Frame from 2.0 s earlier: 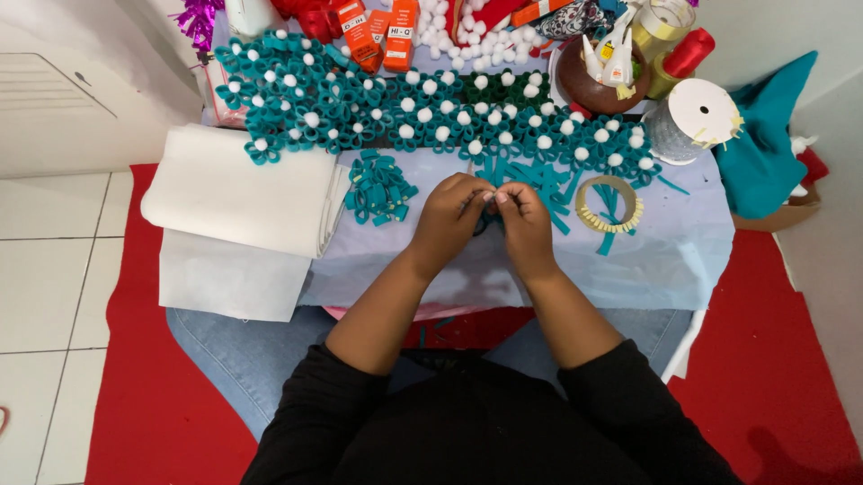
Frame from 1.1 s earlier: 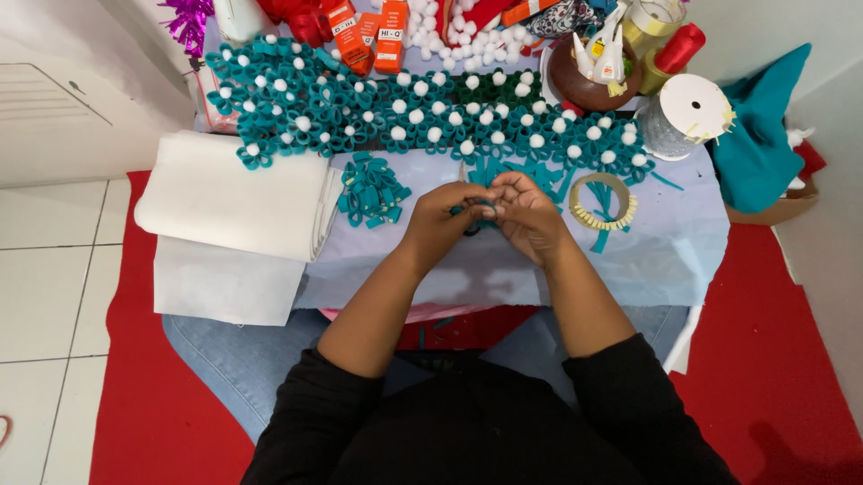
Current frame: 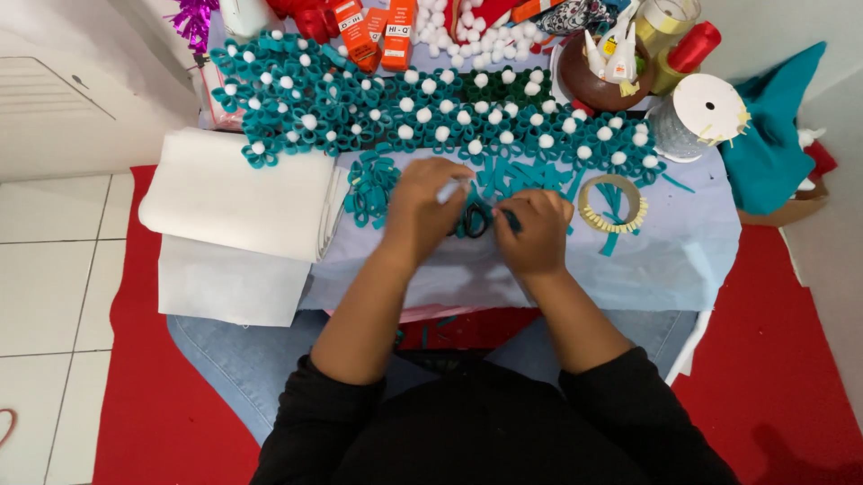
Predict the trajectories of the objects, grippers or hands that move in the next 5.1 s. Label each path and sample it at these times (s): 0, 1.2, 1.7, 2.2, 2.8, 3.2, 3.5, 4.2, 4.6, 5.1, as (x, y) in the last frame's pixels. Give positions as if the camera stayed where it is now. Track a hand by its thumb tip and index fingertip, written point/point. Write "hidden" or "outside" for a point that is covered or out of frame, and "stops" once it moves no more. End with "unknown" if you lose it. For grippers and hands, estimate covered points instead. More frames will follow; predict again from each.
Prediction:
teal felt strip: (510, 218) (499, 204) (497, 202) (490, 200) stops
left hand: (464, 189)/(474, 175) (492, 195)/(487, 179) (488, 196)/(483, 179) (496, 201)/(491, 180) (489, 200)/(486, 179) (490, 200)/(489, 182) (490, 201)/(491, 183) (484, 193)/(480, 173) stops
right hand: (493, 210)/(499, 211) (501, 210)/(509, 197) (501, 207)/(505, 204) (516, 203)/(519, 201) (653, 188)/(645, 191) (651, 194)/(645, 196) (652, 195)/(644, 195) (559, 189)/(560, 188) (499, 193)/(496, 192) (495, 197)/(494, 195)

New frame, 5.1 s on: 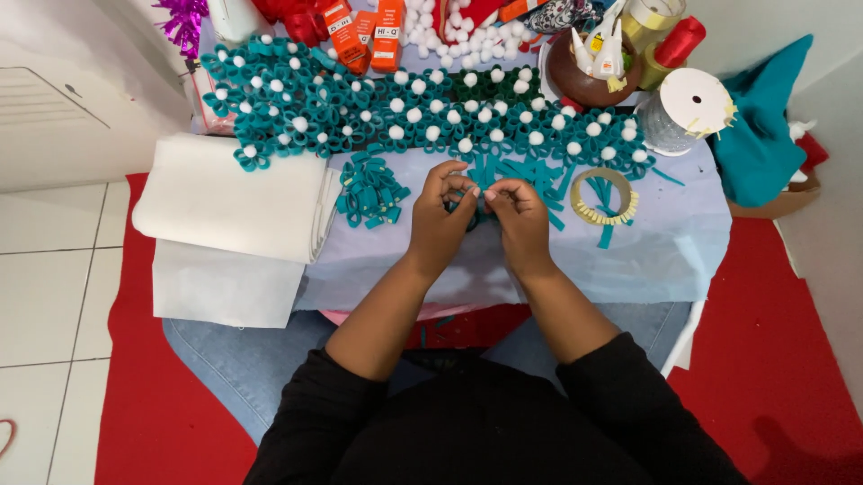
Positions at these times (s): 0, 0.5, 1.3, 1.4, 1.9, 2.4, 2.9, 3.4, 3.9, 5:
left hand: (476, 191)/(466, 166) (480, 194)/(475, 170) (482, 191)/(482, 173) (485, 191)/(487, 176) (485, 187)/(491, 181) (481, 187)/(489, 190) (485, 192)/(493, 193) (489, 199)/(495, 196) (495, 212)/(497, 194) (444, 186)/(447, 175)
right hand: (486, 193)/(486, 191) (487, 194)/(486, 191) (490, 195)/(486, 190) (490, 194)/(486, 190) (491, 194)/(486, 191) (491, 194)/(484, 191) (492, 196)/(487, 192) (495, 201)/(497, 189) (493, 211)/(497, 195) (489, 198)/(490, 195)

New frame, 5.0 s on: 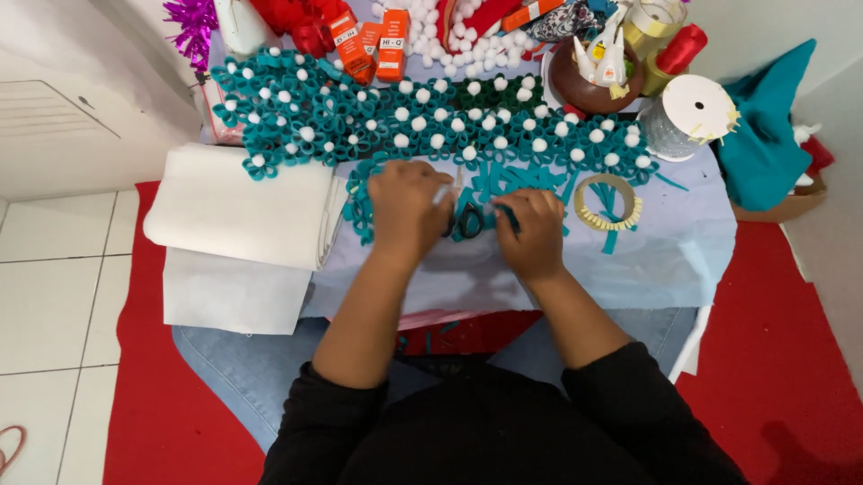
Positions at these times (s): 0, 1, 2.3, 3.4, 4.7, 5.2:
teal felt strip: (510, 216) (498, 206) (500, 211) (490, 205) stops
left hand: (449, 194)/(452, 184) (488, 206)/(490, 192) (495, 213)/(495, 193) (489, 212)/(494, 187) (491, 206)/(494, 180) (486, 204)/(483, 176)
right hand: (493, 206)/(493, 204) (502, 206)/(498, 203) (502, 207)/(503, 203) (643, 199)/(643, 206) (586, 184)/(587, 185) (499, 203)/(498, 205)

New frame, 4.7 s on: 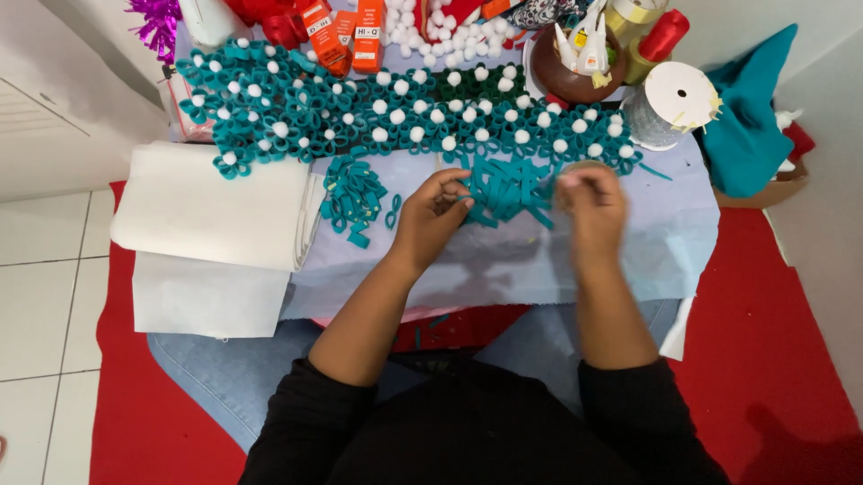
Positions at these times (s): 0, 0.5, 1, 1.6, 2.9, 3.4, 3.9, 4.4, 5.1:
teal felt strip: (467, 198) (462, 199) (464, 201) (469, 202) (463, 201) (465, 198) (465, 198) (464, 195) (425, 184)
left hand: (469, 202)/(471, 176) (464, 200)/(459, 172) (463, 203)/(461, 177) (466, 202)/(466, 178) (465, 202)/(473, 178) (467, 202)/(467, 171) (468, 201)/(469, 166) (467, 196)/(459, 160) (417, 179)/(425, 149)
right hand: (564, 175)/(566, 176) (478, 198)/(477, 201) (475, 202)/(475, 205) (476, 198)/(488, 190) (473, 201)/(476, 203) (476, 199)/(474, 198) (477, 198)/(473, 198) (475, 204)/(481, 198) (485, 195)/(478, 199)

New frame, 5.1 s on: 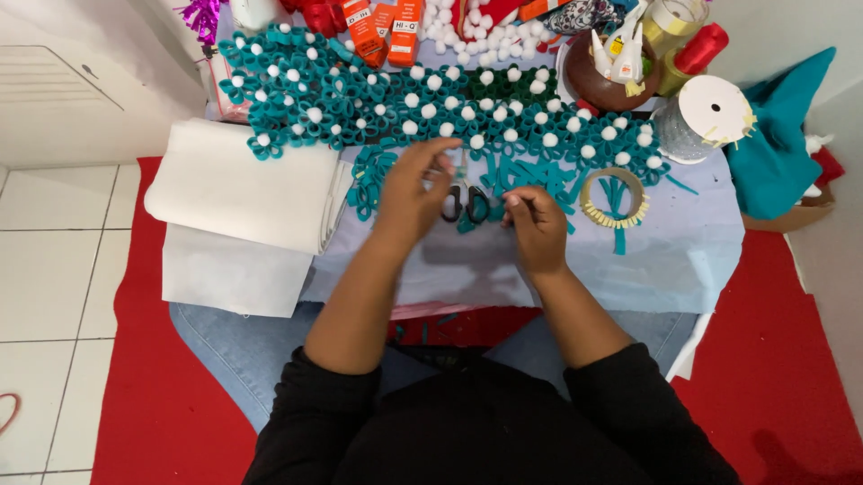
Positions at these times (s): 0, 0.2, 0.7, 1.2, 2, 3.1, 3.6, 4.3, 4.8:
left hand: (449, 172)/(461, 142) (389, 165)/(401, 134) (377, 230)/(383, 221) (383, 234)/(380, 232) (422, 171)/(433, 159) (463, 225)/(454, 217) (454, 220)/(454, 212) (476, 199)/(489, 193) (392, 173)/(396, 161)
right hand: (513, 194)/(505, 198) (502, 199)/(498, 204) (469, 231)/(459, 217) (473, 232)/(459, 227) (468, 235)/(463, 223) (507, 207)/(503, 207) (493, 215)/(486, 195) (487, 198)/(492, 194) (489, 192)/(490, 194)

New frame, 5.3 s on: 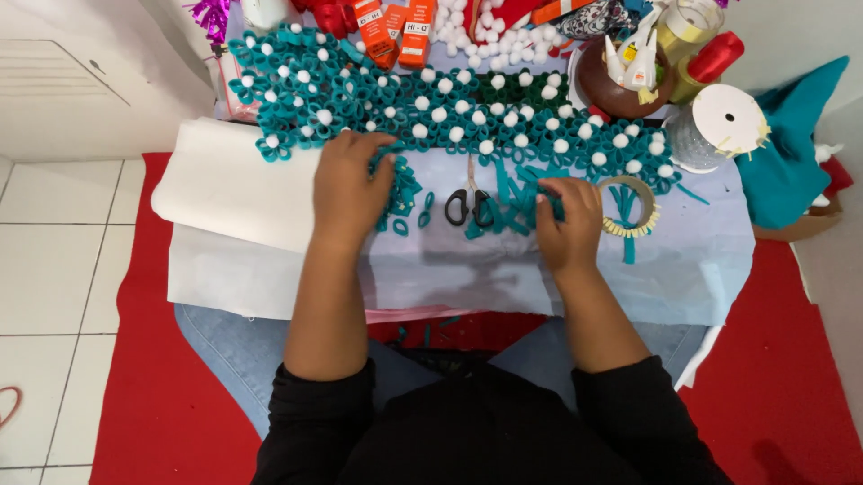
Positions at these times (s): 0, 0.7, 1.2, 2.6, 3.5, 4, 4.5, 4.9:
teal felt strip: (552, 202) (517, 193) (519, 208) (508, 208) (502, 204) stops
left hand: (389, 162)/(393, 142) (505, 200)/(508, 172) (510, 206)/(513, 200) (506, 208)/(512, 199) (504, 204)/(506, 196) (501, 200)/(500, 182) stops
right hand: (538, 194)/(537, 183) (520, 203)/(536, 177) (515, 205)/(536, 176) (672, 182)/(680, 177) (673, 207)/(665, 214) (535, 206)/(531, 207) (511, 204)/(509, 205) (512, 205)/(522, 187)

